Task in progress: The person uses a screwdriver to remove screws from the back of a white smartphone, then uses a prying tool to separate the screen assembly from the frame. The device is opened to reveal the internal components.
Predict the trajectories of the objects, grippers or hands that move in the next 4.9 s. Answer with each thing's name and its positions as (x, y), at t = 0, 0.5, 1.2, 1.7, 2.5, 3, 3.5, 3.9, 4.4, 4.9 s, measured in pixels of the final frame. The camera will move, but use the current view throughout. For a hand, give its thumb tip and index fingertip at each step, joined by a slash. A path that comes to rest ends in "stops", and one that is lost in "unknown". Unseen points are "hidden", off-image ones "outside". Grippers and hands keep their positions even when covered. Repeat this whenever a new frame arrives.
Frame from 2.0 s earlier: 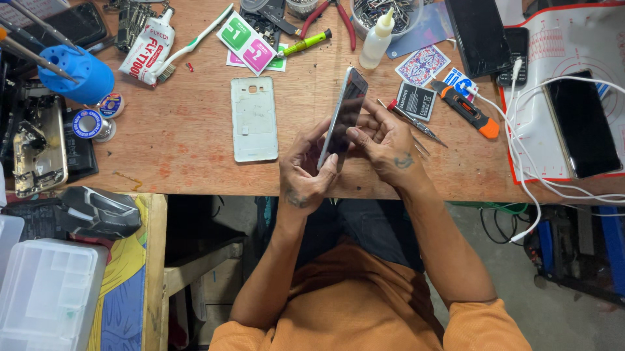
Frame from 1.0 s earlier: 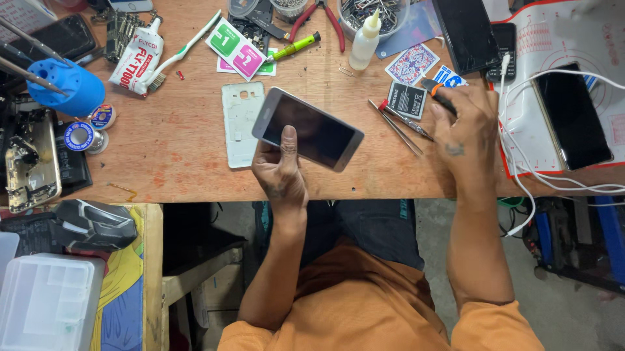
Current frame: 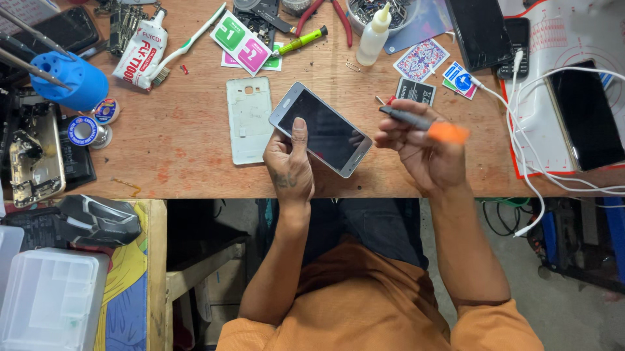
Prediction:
silver-gold smartphone without back cover: (320, 130) (317, 128) (313, 120) (312, 120) (314, 117) (311, 119) (309, 117) (310, 120) stops
orange and black prying tool: (425, 123) (396, 140) (407, 141) (401, 146) (393, 150) (408, 134) (388, 156) (411, 132) (395, 157) (413, 135)
left hand: (299, 119)/(308, 126) (293, 119)/(303, 116) (327, 130)/(317, 116) (324, 132)/(315, 116) (327, 133)/(322, 118) (322, 134)/(317, 119) (320, 132)/(324, 127) (321, 137)/(325, 131) stops
right hand: (408, 134)/(400, 110) (371, 133)/(371, 109) (382, 135)/(387, 111) (377, 138)/(372, 121) (364, 136)/(364, 124) (374, 132)/(370, 120) (361, 139)/(364, 127) (374, 132)/(372, 120) (361, 138)/(367, 125) (372, 131)/(371, 119)

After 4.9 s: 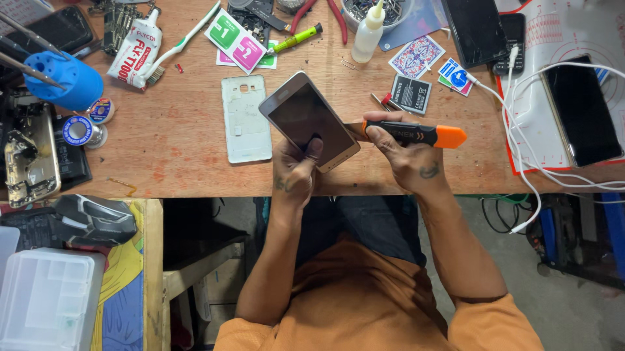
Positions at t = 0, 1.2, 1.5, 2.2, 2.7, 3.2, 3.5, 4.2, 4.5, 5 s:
silver-gold smartphone without back cover: (310, 122) (317, 121) (317, 124) (314, 124) (316, 126) (309, 125) (313, 132) (310, 120) (312, 108) (314, 109)
orange and black prying tool: (410, 134) (387, 160) (407, 134) (383, 150) (403, 143) (421, 111) (361, 118) (356, 107) stops
left hand: (319, 139)/(322, 130) (328, 140)/(330, 132) (327, 144)/(329, 136) (310, 127)/(323, 116) (316, 127)/(319, 118) (306, 124)/(306, 111) (308, 125)/(281, 97) (266, 137)/(323, 127) (323, 123)/(327, 118) (324, 123)/(327, 118)
right hand: (370, 130)/(369, 118) (357, 134)/(363, 119) (369, 126)/(370, 113) (350, 133)/(355, 117) (370, 131)/(371, 121) (384, 116)/(403, 102) (359, 133)/(368, 110) (338, 127)/(346, 112) (333, 118)/(342, 103) (335, 122)/(350, 108)

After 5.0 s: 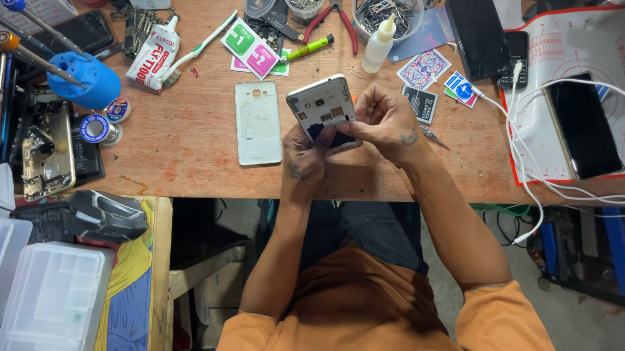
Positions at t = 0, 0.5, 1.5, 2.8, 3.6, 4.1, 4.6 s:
silver-gold smartphone without back cover: (324, 113) (321, 122) (322, 122) (337, 134) (318, 128) (321, 127) (322, 125)
orange and black prying tool: (367, 110) (367, 110) (367, 110) (367, 110) (375, 120) (422, 95) (413, 129)
left hand: (333, 127)/(336, 121) (331, 126)/(331, 127) (339, 128)/(332, 128) (340, 137)/(337, 129) (321, 126)/(324, 124) (327, 123)/(324, 118) (340, 128)/(330, 123)
right hand: (344, 126)/(358, 113) (331, 139)/(358, 125) (330, 134)/(363, 121) (341, 134)/(361, 113) (374, 143)/(389, 116) (402, 109)/(407, 113) (372, 132)/(388, 126)

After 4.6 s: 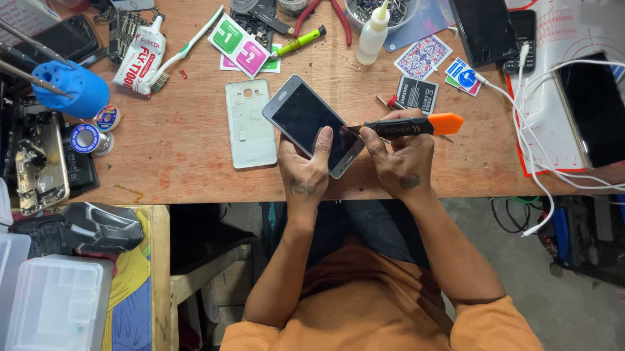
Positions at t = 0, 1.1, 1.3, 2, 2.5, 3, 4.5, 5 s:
orange and black prying tool: (406, 127) (396, 135) (407, 117) (397, 138) (400, 116) (398, 117) (413, 119) (392, 158)
left hand: (330, 129)/(321, 123) (334, 137)/(320, 124) (330, 136)/(316, 122) (313, 128)/(310, 117) (299, 131)/(304, 118) (300, 126)/(311, 124) (318, 136)/(317, 133) (329, 135)/(323, 125)
right hand: (365, 131)/(381, 123) (355, 129)/(376, 130) (359, 126)/(376, 130) (354, 131)/(372, 132) (358, 129)/(357, 129) (362, 131)/(364, 125) (365, 131)/(370, 124) (352, 139)/(369, 137)

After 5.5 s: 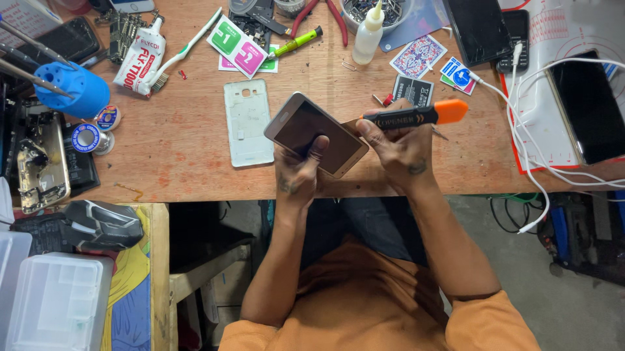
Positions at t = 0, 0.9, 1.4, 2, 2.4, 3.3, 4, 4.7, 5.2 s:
silver-gold smartphone without back cover: (316, 135) (317, 137) (317, 141) (319, 143) (316, 140) (320, 142) (325, 146) (330, 149) (330, 147)
orange and black prying tool: (408, 117) (373, 156) (398, 129) (402, 114) (386, 151) (385, 144) (400, 126) (407, 109) (402, 123)
left hand: (326, 138)/(315, 125) (297, 114)/(313, 118) (298, 115)/(314, 133) (298, 121)/(319, 125) (311, 118)/(319, 118) (316, 120)/(313, 117) (310, 117)/(326, 131) (313, 127)/(335, 130) (329, 125)/(331, 122)
right hand: (359, 123)/(371, 124) (341, 133)/(358, 134) (350, 131)/(367, 130) (359, 125)/(367, 125) (344, 133)/(359, 134) (343, 125)/(360, 129) (351, 121)/(366, 122) (359, 111)/(367, 114) (350, 113)/(366, 113)

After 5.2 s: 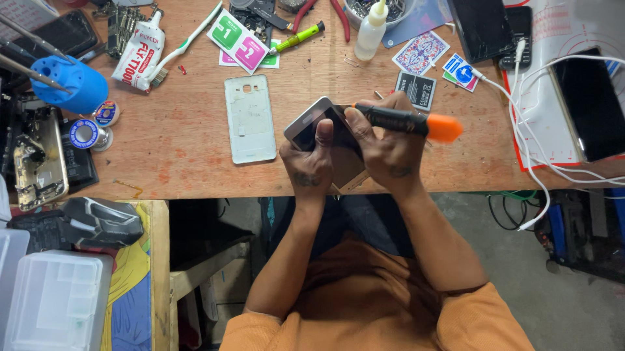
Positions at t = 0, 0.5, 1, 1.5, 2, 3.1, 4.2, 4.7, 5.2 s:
silver-gold smartphone without back cover: (328, 144) (331, 144) (334, 146) (335, 146) (335, 147) (337, 151) (341, 123) (339, 138) (342, 136)
orange and black prying tool: (400, 120) (404, 115) (409, 99) (413, 98) (412, 96) (415, 96) (448, 76) (436, 109) (434, 129)
left hand: (327, 122)/(329, 119) (332, 118)/(336, 125) (338, 122)/(338, 123) (347, 126)/(342, 119) (345, 126)/(345, 119) (356, 142)/(354, 125) (373, 127)/(360, 114) (375, 125)/(344, 96) (371, 136)/(320, 88)
right hand: (348, 110)/(364, 110) (353, 106)/(369, 105) (359, 101)/(367, 104) (360, 102)/(370, 106) (367, 102)/(373, 108) (380, 108)/(381, 102) (397, 99)/(398, 85) (391, 109)/(397, 107) (385, 114)/(397, 115)

